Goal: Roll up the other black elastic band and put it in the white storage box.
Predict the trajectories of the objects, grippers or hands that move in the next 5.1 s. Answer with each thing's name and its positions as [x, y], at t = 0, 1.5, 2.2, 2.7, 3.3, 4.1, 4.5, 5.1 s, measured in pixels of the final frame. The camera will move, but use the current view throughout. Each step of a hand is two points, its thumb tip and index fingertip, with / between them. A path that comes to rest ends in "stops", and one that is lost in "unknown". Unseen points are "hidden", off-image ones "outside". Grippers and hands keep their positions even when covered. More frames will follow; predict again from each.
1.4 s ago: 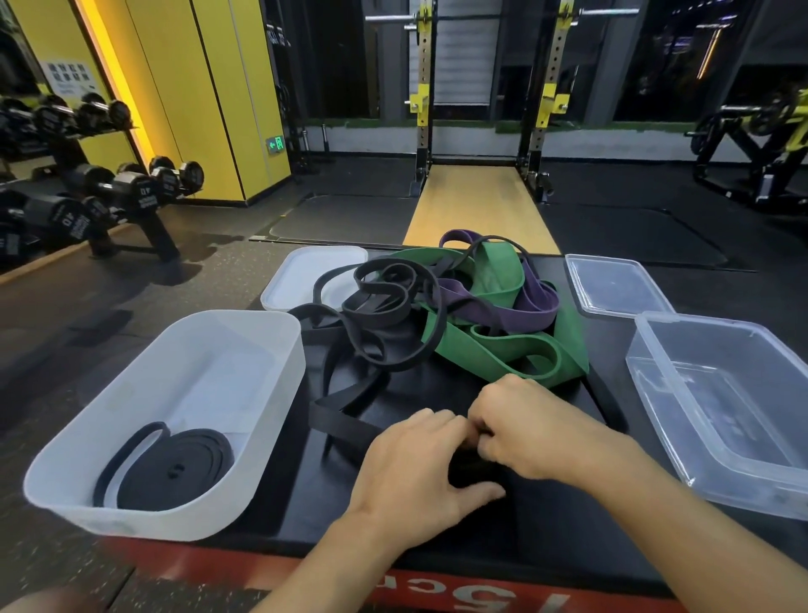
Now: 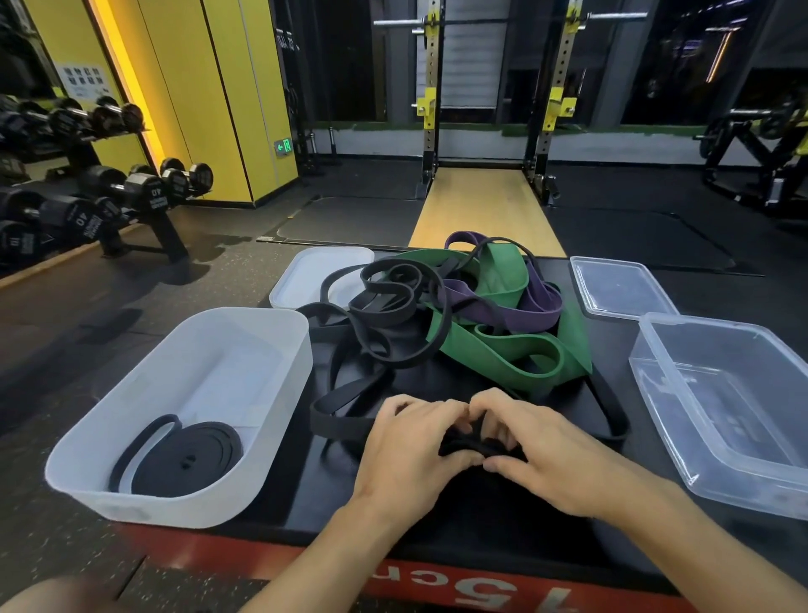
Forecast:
black elastic band: [465, 442] [484, 450] [495, 452] [475, 437] [493, 445] [503, 449] [504, 448] [506, 455]
left hand: [487, 451]/[475, 424] [470, 458]/[496, 444] [481, 458]/[493, 451] [475, 465]/[506, 450] [475, 456]/[493, 448] [474, 462]/[505, 450] [482, 462]/[496, 447] [486, 471]/[502, 463]
right hand: [484, 464]/[471, 425] [472, 475]/[509, 453] [463, 501]/[512, 454] [471, 476]/[497, 458] [471, 492]/[519, 448] [481, 485]/[521, 456] [480, 476]/[517, 452] [480, 491]/[516, 450]

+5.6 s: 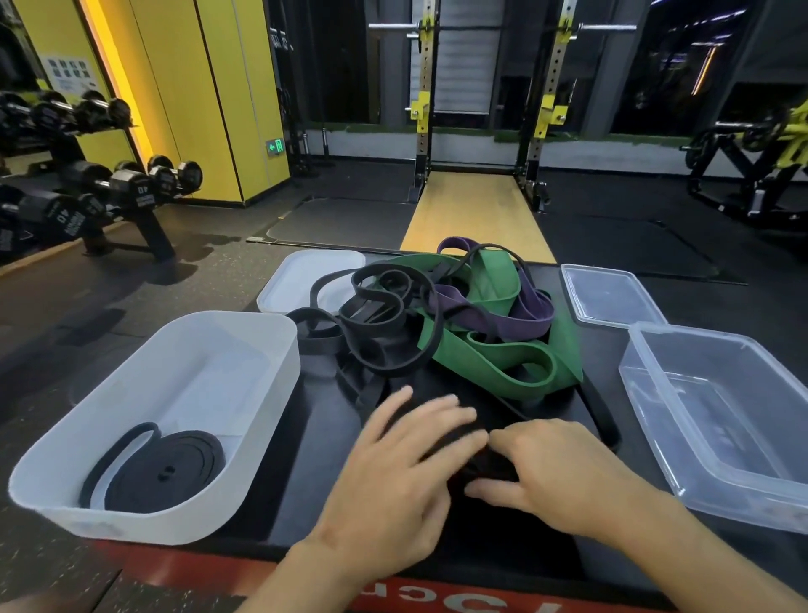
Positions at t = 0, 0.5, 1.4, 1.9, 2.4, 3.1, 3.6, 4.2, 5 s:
black elastic band: [490, 461] [484, 461] [483, 468] [499, 460] [503, 473] [504, 468] [497, 455] [500, 460] [490, 458]
left hand: [438, 479]/[482, 435] [413, 437]/[384, 421] [390, 415]/[351, 421] [384, 397]/[371, 398] [479, 475]/[504, 458] [471, 470]/[502, 465] [475, 468]/[502, 464] [485, 474]/[498, 468] [480, 454]/[460, 449]
right hand: [461, 485]/[507, 464] [464, 487]/[519, 469] [474, 493]/[527, 465] [496, 489]/[532, 462] [493, 487]/[507, 461] [485, 489]/[496, 466] [465, 487]/[502, 453] [487, 490]/[470, 458] [474, 493]/[477, 442]

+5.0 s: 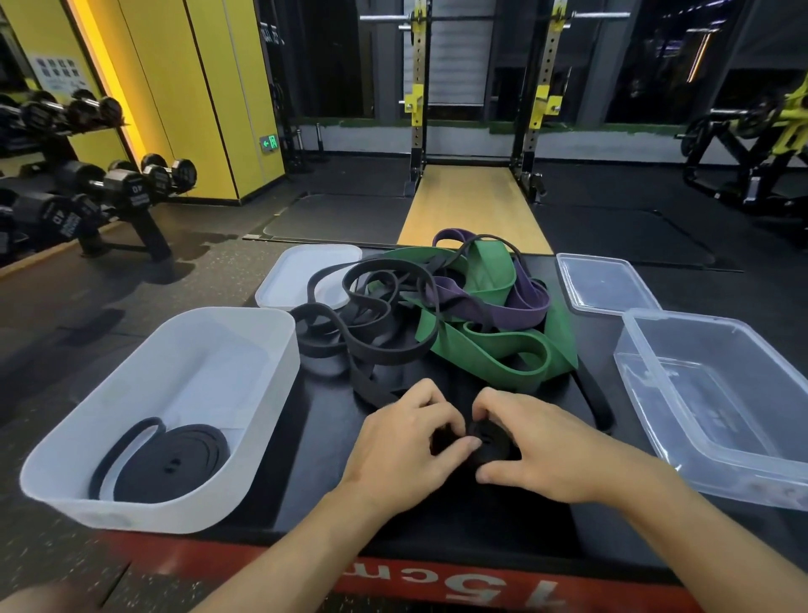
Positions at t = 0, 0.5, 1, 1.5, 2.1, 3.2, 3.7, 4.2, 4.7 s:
black elastic band: [489, 442] [482, 439] [484, 438] [478, 435] [474, 434] [466, 433] [469, 437] [464, 429] [473, 436]
left hand: [479, 438]/[459, 434] [474, 433]/[412, 450] [470, 422]/[439, 450] [467, 424]/[428, 458] [461, 413]/[425, 450] [455, 416]/[428, 450] [452, 412]/[430, 449] [451, 410]/[433, 451] [455, 411]/[435, 454]
right hand: [473, 476]/[475, 427] [451, 463]/[488, 434] [470, 472]/[455, 399] [443, 462]/[483, 429] [473, 465]/[449, 386] [424, 465]/[485, 429] [458, 476]/[456, 421] [426, 457]/[483, 426] [476, 471]/[442, 396]

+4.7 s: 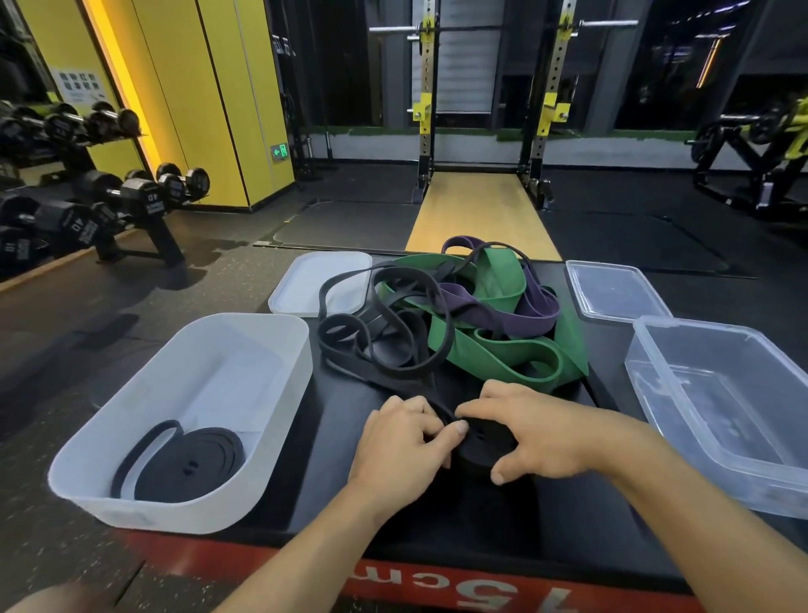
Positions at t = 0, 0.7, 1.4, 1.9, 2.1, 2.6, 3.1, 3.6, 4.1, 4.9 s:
left hand: [466, 417]/[445, 460] [457, 408]/[435, 448] [471, 427]/[436, 430] [460, 357]/[449, 367] [436, 382]/[426, 366] [396, 369]/[380, 358] [456, 441]/[394, 490] [470, 419]/[440, 456] [469, 423]/[429, 453] [460, 420]/[433, 454]
right hand: [487, 476]/[452, 402] [452, 468]/[488, 431] [479, 487]/[462, 421] [485, 489]/[463, 418] [486, 490]/[464, 418] [484, 489]/[462, 420] [483, 490]/[465, 421] [483, 492]/[461, 408] [438, 475]/[461, 422] [432, 467]/[487, 434]

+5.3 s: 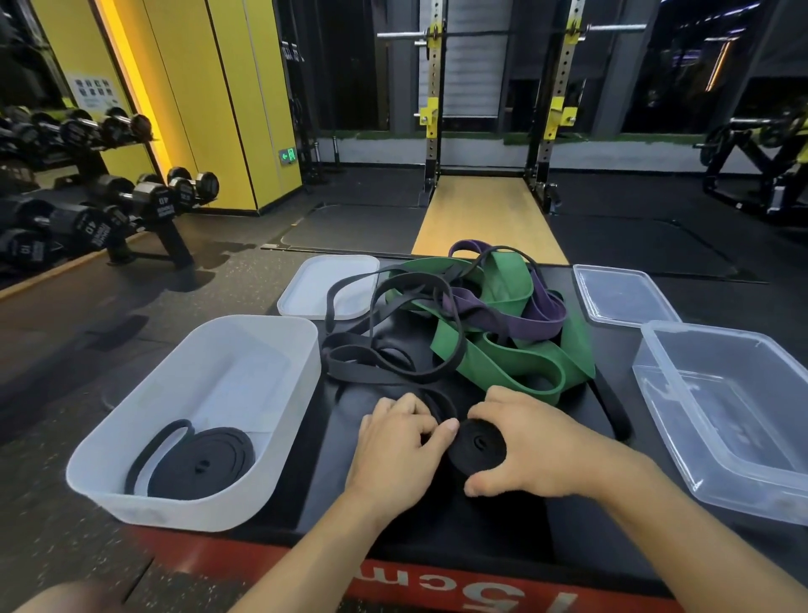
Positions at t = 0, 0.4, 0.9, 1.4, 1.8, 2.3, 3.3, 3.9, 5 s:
black elastic band: [477, 446] [472, 449] [472, 437] [477, 435] [482, 442] [479, 453] [478, 456] [479, 463] [466, 462]
left hand: [454, 414]/[432, 460] [451, 414]/[427, 462] [448, 410]/[428, 457] [454, 411]/[432, 454] [445, 405]/[431, 440] [461, 375]/[427, 417] [447, 398]/[404, 429] [389, 361]/[406, 350] [439, 427]/[411, 463]
right hand: [460, 491]/[470, 434] [442, 488]/[481, 418] [460, 483]/[464, 409] [440, 467]/[492, 407] [453, 475]/[477, 408] [463, 497]/[459, 411] [464, 500]/[456, 414] [462, 511]/[453, 424] [447, 519]/[445, 416]

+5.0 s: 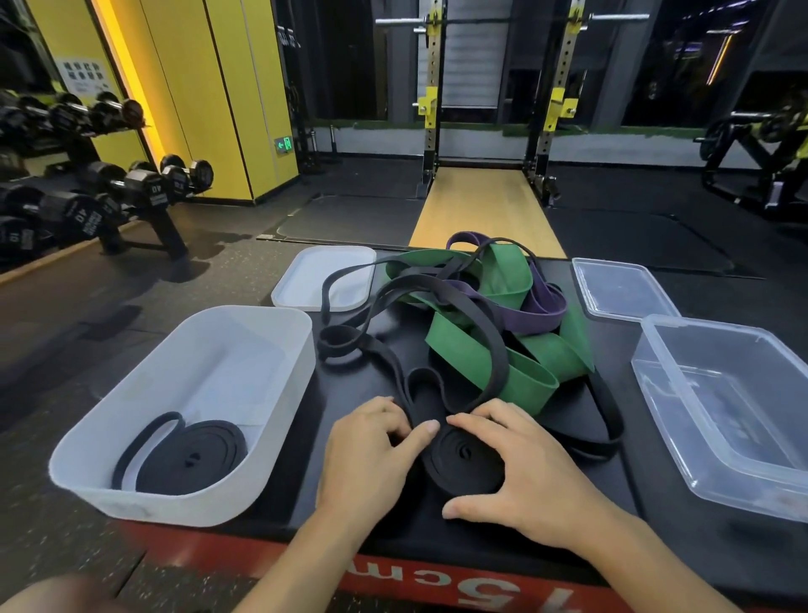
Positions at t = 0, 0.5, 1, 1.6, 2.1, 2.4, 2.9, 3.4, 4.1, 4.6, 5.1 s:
black elastic band: [462, 458] [444, 460] [451, 455] [445, 451] [452, 444] [446, 443] [446, 441] [452, 439] [442, 443] [432, 439] [436, 432]
left hand: [435, 422]/[406, 459] [424, 416]/[391, 462] [423, 408]/[402, 459] [428, 420]/[400, 473] [424, 418]/[397, 474] [423, 419]/[397, 473] [418, 412]/[383, 453] [423, 411]/[398, 449] [409, 403]/[397, 460] [414, 403]/[391, 445] [398, 398]/[392, 431]
right hand: [442, 516]/[441, 411] [409, 508]/[438, 402] [440, 512]/[430, 390] [399, 486]/[457, 431] [457, 492]/[428, 397] [409, 498]/[447, 419] [422, 494]/[445, 419] [442, 490]/[439, 397] [426, 492]/[412, 411] [398, 474]/[438, 404] [412, 473]/[435, 406]

